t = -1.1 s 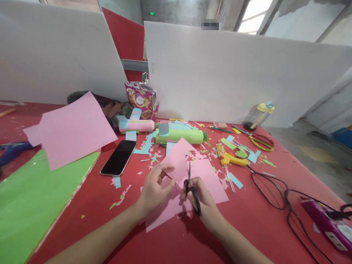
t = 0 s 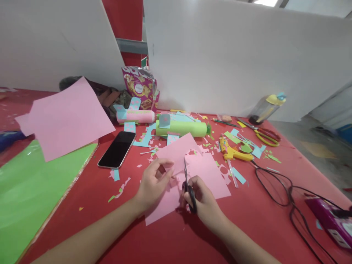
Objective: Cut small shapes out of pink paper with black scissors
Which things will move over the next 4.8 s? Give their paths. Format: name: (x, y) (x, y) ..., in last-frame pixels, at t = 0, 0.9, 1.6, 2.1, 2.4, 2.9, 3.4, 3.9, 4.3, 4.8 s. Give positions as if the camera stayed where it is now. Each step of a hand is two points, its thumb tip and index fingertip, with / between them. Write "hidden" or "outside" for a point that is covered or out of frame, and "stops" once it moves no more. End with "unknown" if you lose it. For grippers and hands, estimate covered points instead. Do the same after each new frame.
small pink paper piece: (178, 152) (181, 155) (181, 157) (180, 160) (179, 161) (178, 159) (172, 160) (174, 164) (177, 165) (177, 165)
left hand: (171, 168)/(172, 164) (171, 169)/(174, 166) (176, 168)/(174, 168) (177, 171)/(174, 180) (176, 170)/(173, 180) (169, 164)/(166, 173) (171, 166)/(168, 180) (176, 171)/(171, 185) (178, 173)/(172, 188) (177, 174)/(172, 189)
right hand: (182, 192)/(189, 191) (184, 189)/(191, 189) (183, 189)/(192, 189) (188, 191)/(189, 194) (187, 189)/(190, 193) (182, 189)/(190, 193) (194, 188)/(184, 197) (190, 188)/(183, 195) (190, 192)/(184, 192) (187, 190)/(186, 194)

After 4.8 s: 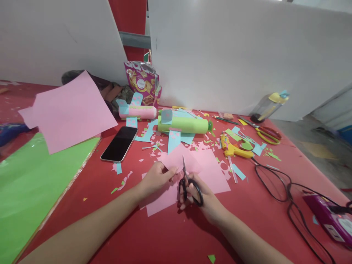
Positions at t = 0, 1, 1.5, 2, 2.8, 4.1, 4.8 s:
small pink paper piece: (179, 159) (178, 158) (180, 162) (180, 160) (179, 163) (176, 166) (174, 161)
left hand: (179, 167)/(174, 182) (175, 160)/(170, 171) (181, 168)/(175, 178) (174, 161)/(168, 171) (179, 168)/(172, 176) (177, 166)/(168, 175) (171, 158)/(167, 167)
right hand: (189, 182)/(187, 187) (185, 186)/(188, 189) (187, 185)/(188, 187) (184, 185)/(190, 188) stops

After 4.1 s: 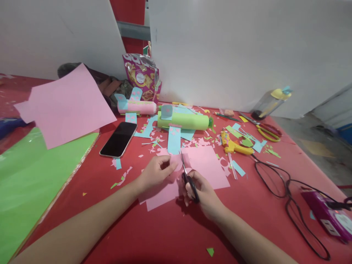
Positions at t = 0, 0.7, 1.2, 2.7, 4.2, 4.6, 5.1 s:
black scissors: (188, 180) (188, 178) (189, 177) (197, 174) (195, 176) stops
small pink paper piece: (177, 162) (174, 157) (171, 151) (188, 178) (188, 150) stops
left hand: (177, 162)/(168, 171) (172, 154)/(167, 163) (166, 149)/(164, 157) (184, 178)/(188, 180) (185, 153)/(191, 146) (185, 154)/(191, 147) (185, 155)/(191, 150)
right hand: (183, 182)/(190, 184) (183, 182)/(194, 183) (184, 181)/(195, 181) (186, 181)/(200, 171) (199, 184)/(195, 176) (199, 182)/(193, 176) (197, 181)/(193, 177)

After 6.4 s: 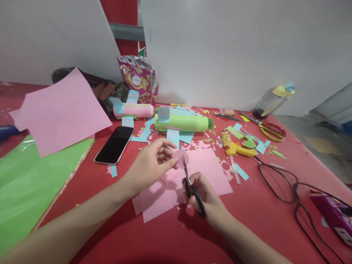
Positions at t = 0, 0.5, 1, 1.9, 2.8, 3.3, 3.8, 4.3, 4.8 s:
black scissors: (190, 188) (192, 189) (192, 190) (190, 191) (199, 182) (201, 181) (192, 191) (195, 189) (195, 190)
small pink paper piece: (181, 159) (182, 166) (183, 172) (183, 173) (184, 193) (187, 186) (179, 161) (184, 169) (185, 169)
left hand: (179, 158)/(176, 150) (181, 164)/(180, 167) (183, 168)/(179, 182) (181, 169)/(176, 184) (177, 197)/(170, 199) (186, 182)/(183, 191) (180, 160)/(177, 167) (184, 169)/(181, 178) (186, 170)/(182, 180)
right hand: (189, 196)/(191, 188) (201, 198)/(193, 189) (202, 197)/(192, 190) (195, 199)/(192, 192) (187, 191)/(201, 181) (189, 190)/(203, 180) (186, 201)/(191, 188) (199, 197)/(194, 188) (199, 197)/(194, 188)

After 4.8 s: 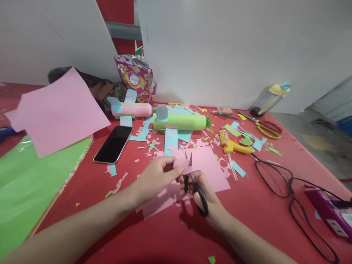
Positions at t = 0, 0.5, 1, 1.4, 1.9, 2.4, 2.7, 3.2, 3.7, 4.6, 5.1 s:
black scissors: (193, 186) (193, 185) (192, 185) (191, 185) (189, 187) (190, 187) (190, 187) (187, 188) (186, 190) (185, 193) (185, 193)
small pink paper piece: (183, 166) (183, 168) (182, 166) (178, 161) (176, 160) (177, 160) (176, 161) (173, 161) (175, 159) (176, 163) (177, 165)
left hand: (184, 167)/(180, 177) (185, 169)/(181, 179) (181, 167)/(177, 177) (178, 160)/(175, 168) (175, 152)/(173, 157) (180, 162)/(174, 173) (180, 163)/(171, 173) (177, 164)/(165, 173) (176, 158)/(167, 169) (176, 161)/(166, 172) (176, 162)/(167, 174)
right hand: (197, 192)/(192, 184) (194, 188)/(192, 184) (194, 189)/(193, 185) (191, 189)/(192, 186) (190, 194)/(191, 189) (192, 193)/(191, 188) (191, 194)/(191, 189) (189, 198)/(190, 192) (187, 199)/(188, 193) (185, 202)/(188, 194) (185, 201)/(187, 195)

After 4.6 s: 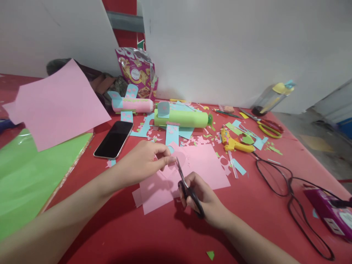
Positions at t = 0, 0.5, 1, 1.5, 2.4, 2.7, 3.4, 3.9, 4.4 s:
black scissors: (186, 189) (187, 190) (186, 189) (188, 189) (191, 186) stops
small pink paper piece: (178, 159) (179, 161) (179, 161) (180, 161) (180, 161) (179, 162) (180, 159) (183, 165) (185, 166)
left hand: (178, 157)/(168, 168) (178, 158)/(168, 170) (177, 158)/(169, 169) (179, 159)/(169, 170) (185, 165)/(169, 176) (182, 166)/(168, 175) (181, 160)/(172, 173) (182, 163)/(172, 178) (184, 165)/(174, 181)
right hand: (187, 198)/(189, 191) (187, 197)/(189, 191) (189, 199)/(189, 191) (191, 197)/(189, 190) (198, 192)/(192, 188) (197, 193)/(191, 189) (195, 189)/(192, 187) stops

